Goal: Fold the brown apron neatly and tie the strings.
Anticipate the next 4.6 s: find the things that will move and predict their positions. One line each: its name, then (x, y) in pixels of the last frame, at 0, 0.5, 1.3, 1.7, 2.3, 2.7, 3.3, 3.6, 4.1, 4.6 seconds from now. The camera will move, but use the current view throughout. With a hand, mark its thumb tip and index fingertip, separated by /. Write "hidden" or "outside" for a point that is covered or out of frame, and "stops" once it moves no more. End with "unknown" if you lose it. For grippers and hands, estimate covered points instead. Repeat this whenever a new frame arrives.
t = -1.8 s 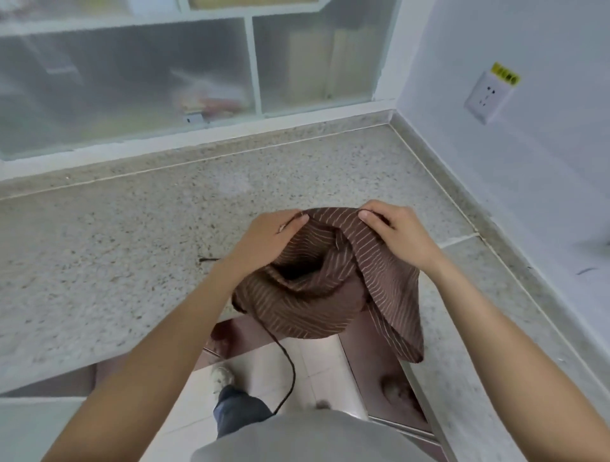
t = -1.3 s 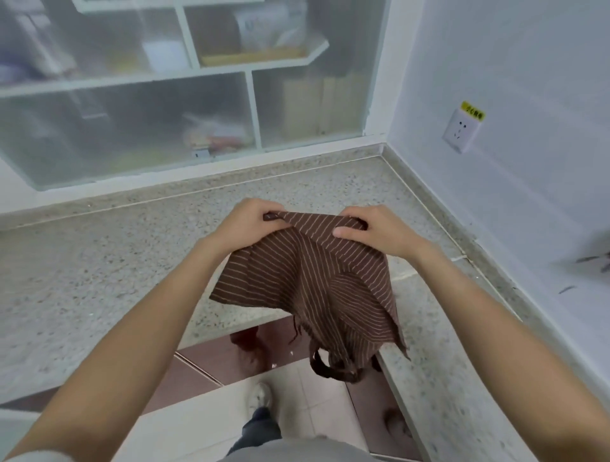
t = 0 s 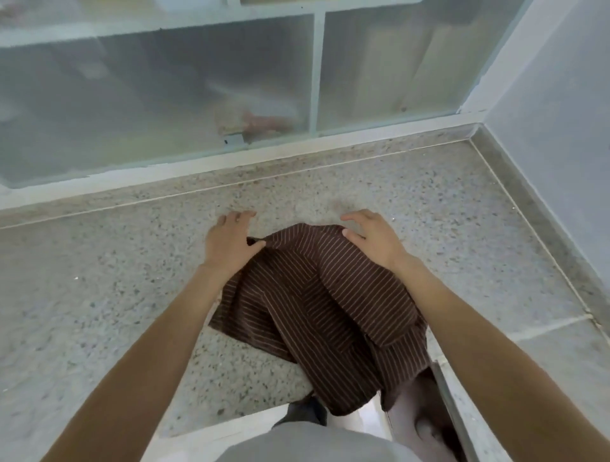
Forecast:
brown striped apron: (322, 305) (314, 303) (347, 283) (343, 277) (339, 275) (334, 275) (302, 287) (299, 288) (288, 287) (278, 283)
left hand: (266, 239)/(254, 211) (370, 322)/(392, 290) (364, 269)/(372, 263) (359, 197)/(357, 196) (357, 216)/(364, 209) (333, 261)/(337, 219) (268, 246)/(254, 229) (265, 244)/(252, 219) (305, 243)/(301, 226) (349, 274)/(344, 273)
right hand: (344, 231)/(341, 220) (410, 312)/(427, 284) (467, 234)/(460, 229) (406, 265)/(420, 254) (393, 269)/(408, 260) (367, 279)/(396, 240) (332, 272)/(329, 224) (347, 243)/(351, 224) (358, 273)/(354, 260) (400, 297)/(407, 317)

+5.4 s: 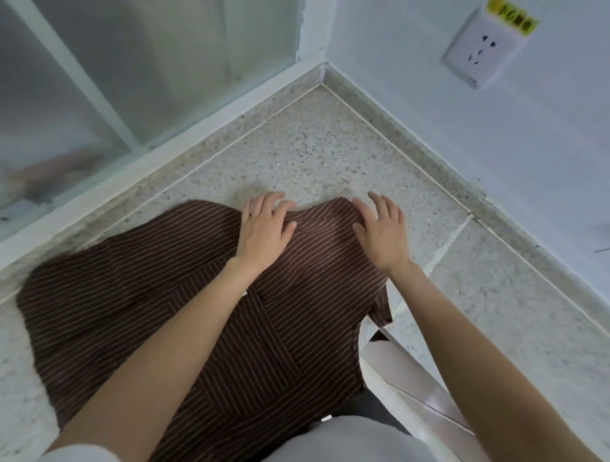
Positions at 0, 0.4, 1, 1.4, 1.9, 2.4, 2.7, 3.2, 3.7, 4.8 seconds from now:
brown striped apron: (217, 322) (215, 328) (224, 326) (238, 315) (245, 311) (240, 309) (241, 309) (240, 303) (245, 314) (223, 378)
left hand: (294, 221)/(291, 203) (289, 277)/(276, 238) (333, 301)/(317, 244) (377, 252)/(368, 225) (368, 240)/(370, 235) (371, 243)/(365, 222) (315, 216)/(310, 201) (303, 199)/(297, 182) (269, 334)/(256, 326) outside/(299, 439)
right hand: (357, 225)/(357, 198) (351, 267)/(355, 242) (411, 227)/(402, 217) (387, 251)/(379, 236) (384, 262)/(373, 242) (429, 208)/(421, 208) (359, 200)/(352, 187) (354, 173)/(342, 162) (314, 344)/(303, 333) (328, 421)/(317, 415)

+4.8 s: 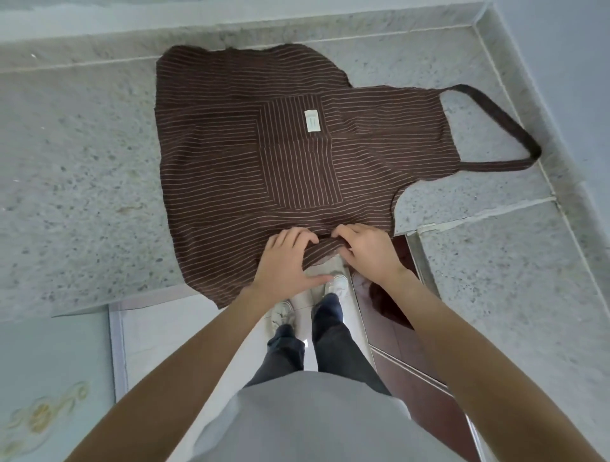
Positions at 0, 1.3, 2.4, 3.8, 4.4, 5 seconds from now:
brown striped apron: (291, 157) (304, 204) (269, 181) (283, 158) (278, 160) (277, 160)
left hand: (331, 274)/(315, 244) (187, 207)/(185, 203) (182, 113)/(179, 106) (288, 128)/(274, 87) (292, 111)/(280, 84) (311, 126)/(295, 88)
right hand: (342, 248)/(337, 238) (396, 191)/(393, 180) (280, 97)/(274, 83) (334, 75)/(324, 72) (345, 69)/(342, 70) (342, 59)/(348, 67)

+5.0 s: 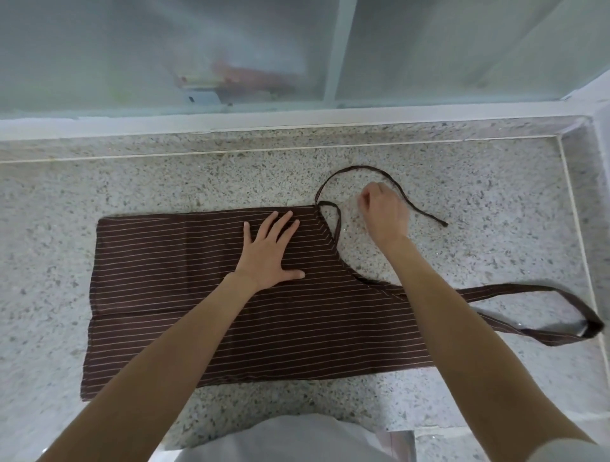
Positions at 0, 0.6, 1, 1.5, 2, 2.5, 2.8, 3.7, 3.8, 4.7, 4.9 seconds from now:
brown striped apron: (262, 300) (260, 300) (261, 301) (254, 297) (254, 297) (254, 297) (255, 306) (277, 271) stops
left hand: (306, 272)/(297, 217) (307, 272)/(297, 217) (308, 272)/(297, 217) (299, 318)/(300, 279) (220, 357)/(217, 320) (210, 407)/(206, 348) (176, 378)/(180, 368) (160, 233)/(166, 227) (163, 226)/(164, 224) (260, 294)/(253, 245) (238, 288)/(238, 250)
right hand: (361, 191)/(368, 196) (351, 189)/(355, 196) (420, 181)/(431, 164) (327, 313)/(318, 293) (329, 349)/(326, 320) (279, 387)/(277, 368) (282, 370)/(291, 365) (289, 228)/(297, 228) (292, 226)/(299, 227) (307, 284)/(322, 254) (341, 292)/(358, 269)

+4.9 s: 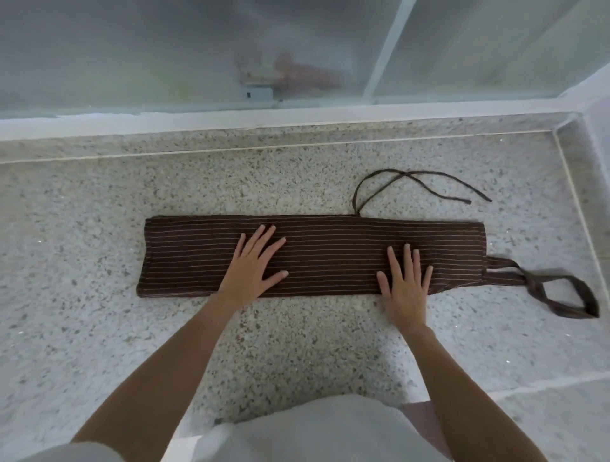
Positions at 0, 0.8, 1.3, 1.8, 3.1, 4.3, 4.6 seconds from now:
brown striped apron: (319, 255) (326, 256) (345, 274) (391, 256) (413, 265) (402, 268) (407, 274)
left hand: (288, 269)/(282, 236) (178, 287)/(145, 276) (226, 252)/(218, 248) (404, 289)/(404, 276) (330, 288)/(332, 261) (378, 288)/(365, 257) (352, 330)/(367, 306)
right hand: (382, 270)/(393, 250) (274, 287)/(273, 267) (308, 324)/(307, 302) (452, 286)/(447, 274) (485, 278)/(501, 261) (412, 290)/(412, 262) (438, 285)/(435, 273)

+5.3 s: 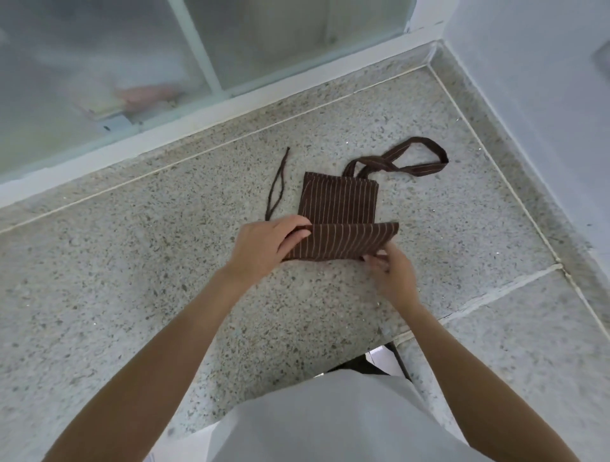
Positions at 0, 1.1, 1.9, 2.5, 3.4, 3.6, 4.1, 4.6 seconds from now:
brown striped apron: (338, 221) (342, 216) (342, 211) (311, 276) (312, 265) (309, 250) (317, 278) (357, 220)
left hand: (306, 228)/(306, 223) (313, 265)/(314, 217) (319, 192)/(302, 194) (342, 288)/(330, 244) (312, 281)/(296, 245) (310, 277)/(291, 229) (313, 295)/(307, 268) (299, 258)/(306, 258)
right hand: (368, 253)/(369, 251) (377, 257)/(367, 225) (379, 201)/(386, 201) (350, 288)/(351, 287) (324, 284)/(317, 247) (324, 266)/(317, 227) (330, 293)/(329, 264) (352, 230)/(371, 220)

